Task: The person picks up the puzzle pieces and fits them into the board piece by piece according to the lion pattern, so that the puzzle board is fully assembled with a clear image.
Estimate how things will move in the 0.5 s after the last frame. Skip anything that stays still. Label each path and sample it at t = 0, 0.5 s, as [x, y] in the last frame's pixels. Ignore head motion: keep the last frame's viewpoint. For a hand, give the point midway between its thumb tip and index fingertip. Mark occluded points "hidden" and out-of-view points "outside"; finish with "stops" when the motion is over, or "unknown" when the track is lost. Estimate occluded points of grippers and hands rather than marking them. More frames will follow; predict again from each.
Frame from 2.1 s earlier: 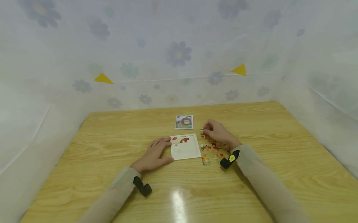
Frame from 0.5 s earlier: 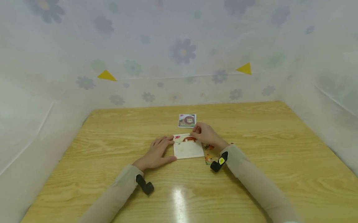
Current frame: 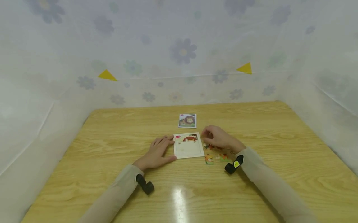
right hand: [204, 138] [210, 147]

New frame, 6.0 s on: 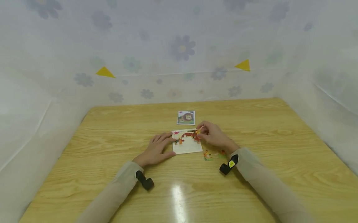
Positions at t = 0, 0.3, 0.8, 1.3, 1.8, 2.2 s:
red-brown lion mane puzzle piece: [196, 134] [189, 138] [185, 140] stops
right hand: [198, 133] [191, 136] [188, 138] [187, 138] [194, 137] [209, 136]

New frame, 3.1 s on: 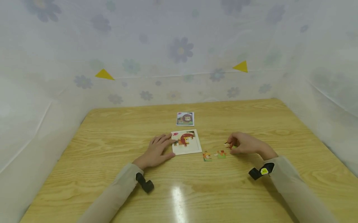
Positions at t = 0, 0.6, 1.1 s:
puzzle edge piece with lion face and mane: [229, 146] [227, 143] [222, 138]
right hand: [230, 148] [226, 144] [221, 140]

